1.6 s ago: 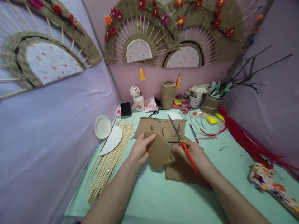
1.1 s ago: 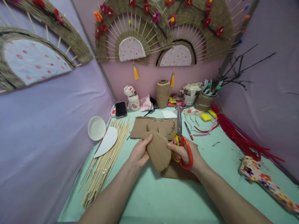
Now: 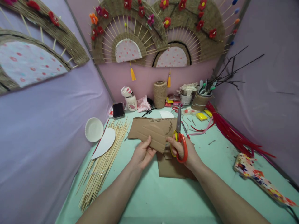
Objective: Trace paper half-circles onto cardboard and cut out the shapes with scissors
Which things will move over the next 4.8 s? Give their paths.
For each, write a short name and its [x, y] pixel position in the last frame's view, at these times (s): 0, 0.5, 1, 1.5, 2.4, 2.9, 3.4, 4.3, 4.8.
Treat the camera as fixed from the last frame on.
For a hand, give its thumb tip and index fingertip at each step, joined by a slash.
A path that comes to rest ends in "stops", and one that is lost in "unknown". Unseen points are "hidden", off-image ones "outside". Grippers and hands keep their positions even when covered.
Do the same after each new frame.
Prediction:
scissors with red and yellow handles: [179, 136] [178, 137] [186, 131] [179, 137] [163, 150] [163, 150] [163, 150] [166, 147] [176, 136]
cardboard half-circle: [155, 138] [155, 137] [161, 126] [157, 149] [140, 129] [141, 130] [141, 131] [147, 134] [151, 135]
left hand: [151, 135]/[153, 132] [150, 136]/[152, 132] [153, 136]/[154, 131] [145, 134]/[153, 137] [142, 133]/[142, 127] [143, 134]/[142, 129] [143, 134]/[142, 129] [150, 136]/[152, 131] [154, 138]/[154, 133]
right hand: [168, 137]/[172, 142] [166, 140]/[173, 142] [173, 134]/[180, 136] [170, 146]/[178, 145] [158, 156]/[163, 153] [159, 154]/[166, 157] [158, 152]/[166, 159] [162, 151]/[168, 154] [167, 137]/[172, 143]

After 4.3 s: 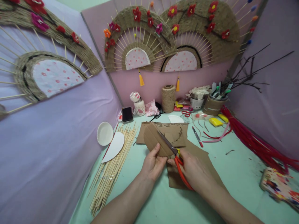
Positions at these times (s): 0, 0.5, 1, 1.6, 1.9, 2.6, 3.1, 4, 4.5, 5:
scissors with red and yellow handles: [177, 155] [188, 144] [202, 138] [194, 142] [194, 142] [191, 142] [178, 149] [180, 152] [180, 152] [183, 146]
cardboard half-circle: [156, 140] [160, 141] [169, 149] [161, 140] [161, 141] [170, 177] [158, 146] [158, 147] [158, 147] [157, 144]
left hand: [159, 143]/[161, 137] [163, 145]/[163, 139] [168, 153]/[163, 141] [150, 138]/[151, 135] [151, 139]/[152, 135] [171, 168]/[174, 157] [156, 144]/[154, 136] [155, 141]/[155, 135] [154, 141]/[154, 135] [152, 139]/[152, 134]
right hand: [172, 159]/[179, 162] [177, 145]/[184, 151] [186, 142]/[194, 141] [178, 148]/[187, 146] [179, 147]/[188, 146] [177, 148]/[184, 149] [176, 159]/[180, 151] [177, 158]/[187, 160] [177, 159]/[186, 158] [180, 154]/[186, 154]

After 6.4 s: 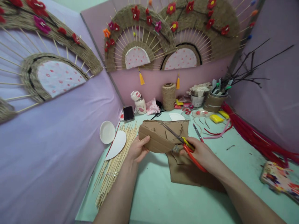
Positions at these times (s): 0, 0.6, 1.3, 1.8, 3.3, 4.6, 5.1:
scissors with red and yellow handles: [184, 142] [179, 148] [178, 151] [178, 148] [193, 138] [186, 136] [214, 139]
cardboard half-circle: [156, 141] [156, 142] [156, 143] [155, 142] [163, 134] [163, 147] [145, 167]
curved cardboard scraps: [175, 138] [175, 138] [175, 138] [175, 138] [175, 138] [177, 143] [204, 172]
left hand: [151, 136]/[150, 131] [152, 135]/[150, 130] [153, 136]/[151, 131] [151, 134]/[149, 130] [156, 135]/[154, 133] [178, 135]/[172, 136] [209, 157]/[200, 151]
right hand: [180, 150]/[185, 149] [177, 155]/[184, 157] [175, 156]/[184, 159] [176, 156]/[183, 156] [180, 140]/[186, 140] [184, 141]/[187, 138] unknown

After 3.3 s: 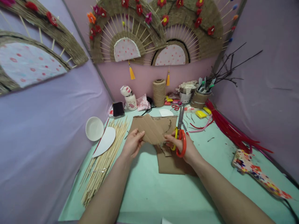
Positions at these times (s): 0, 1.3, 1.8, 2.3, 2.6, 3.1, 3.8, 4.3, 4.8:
scissors with red and yellow handles: [179, 132] [174, 130] [196, 131] outside [198, 139] [196, 135] [224, 125] [204, 128] [195, 135]
cardboard half-circle: [152, 129] [152, 142] [134, 161] [134, 161] [137, 157] [137, 155] [140, 142] [150, 148] [174, 150]
large cardboard sheet: [167, 141] [167, 141] [167, 141] [167, 141] [167, 141] [167, 141] [170, 103] [156, 116] [156, 129]
curved cardboard scraps: [168, 128] [162, 133] [185, 150] hidden hidden hidden hidden hidden hidden
left hand: [145, 130]/[143, 128] [166, 130]/[161, 131] [192, 148]/[185, 143] outside [138, 164]/[130, 148] [139, 158]/[135, 150] [139, 148]/[139, 144] [144, 152]/[141, 144] [165, 148]/[164, 140]

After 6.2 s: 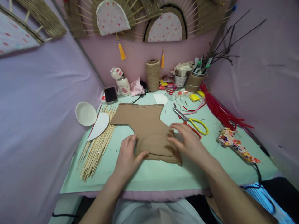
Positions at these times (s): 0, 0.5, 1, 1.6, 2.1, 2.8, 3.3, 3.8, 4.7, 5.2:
left hand: [146, 150]/[138, 133] [143, 158]/[138, 140] [144, 158]/[144, 146] [145, 157]/[145, 147] [145, 157]/[146, 147] [153, 157]/[162, 145] [153, 157]/[162, 148] [153, 156]/[161, 148] [174, 165]/[165, 146] [178, 173]/[165, 147]
right hand: [171, 137]/[171, 127] [160, 152]/[155, 139] [160, 153]/[154, 140] [164, 152]/[157, 141] [164, 152]/[157, 141] [169, 147]/[161, 140] [170, 149]/[162, 142] stops

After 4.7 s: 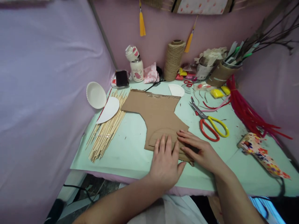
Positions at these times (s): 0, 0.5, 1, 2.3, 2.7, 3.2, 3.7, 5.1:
pen with red cap: [194, 105] [194, 105] [195, 103] [190, 102] [172, 102] [146, 128] [146, 130] [165, 118]
left hand: [186, 162]/[178, 141] [188, 171]/[177, 141] [189, 174]/[178, 142] [192, 177]/[178, 143] stops
right hand: [184, 147]/[177, 138] [182, 146]/[176, 137] [198, 102]/[197, 104] [191, 100]/[187, 95] [164, 104]/[164, 108] [142, 134]/[144, 134] [144, 136]/[145, 136] [159, 121]/[161, 122]

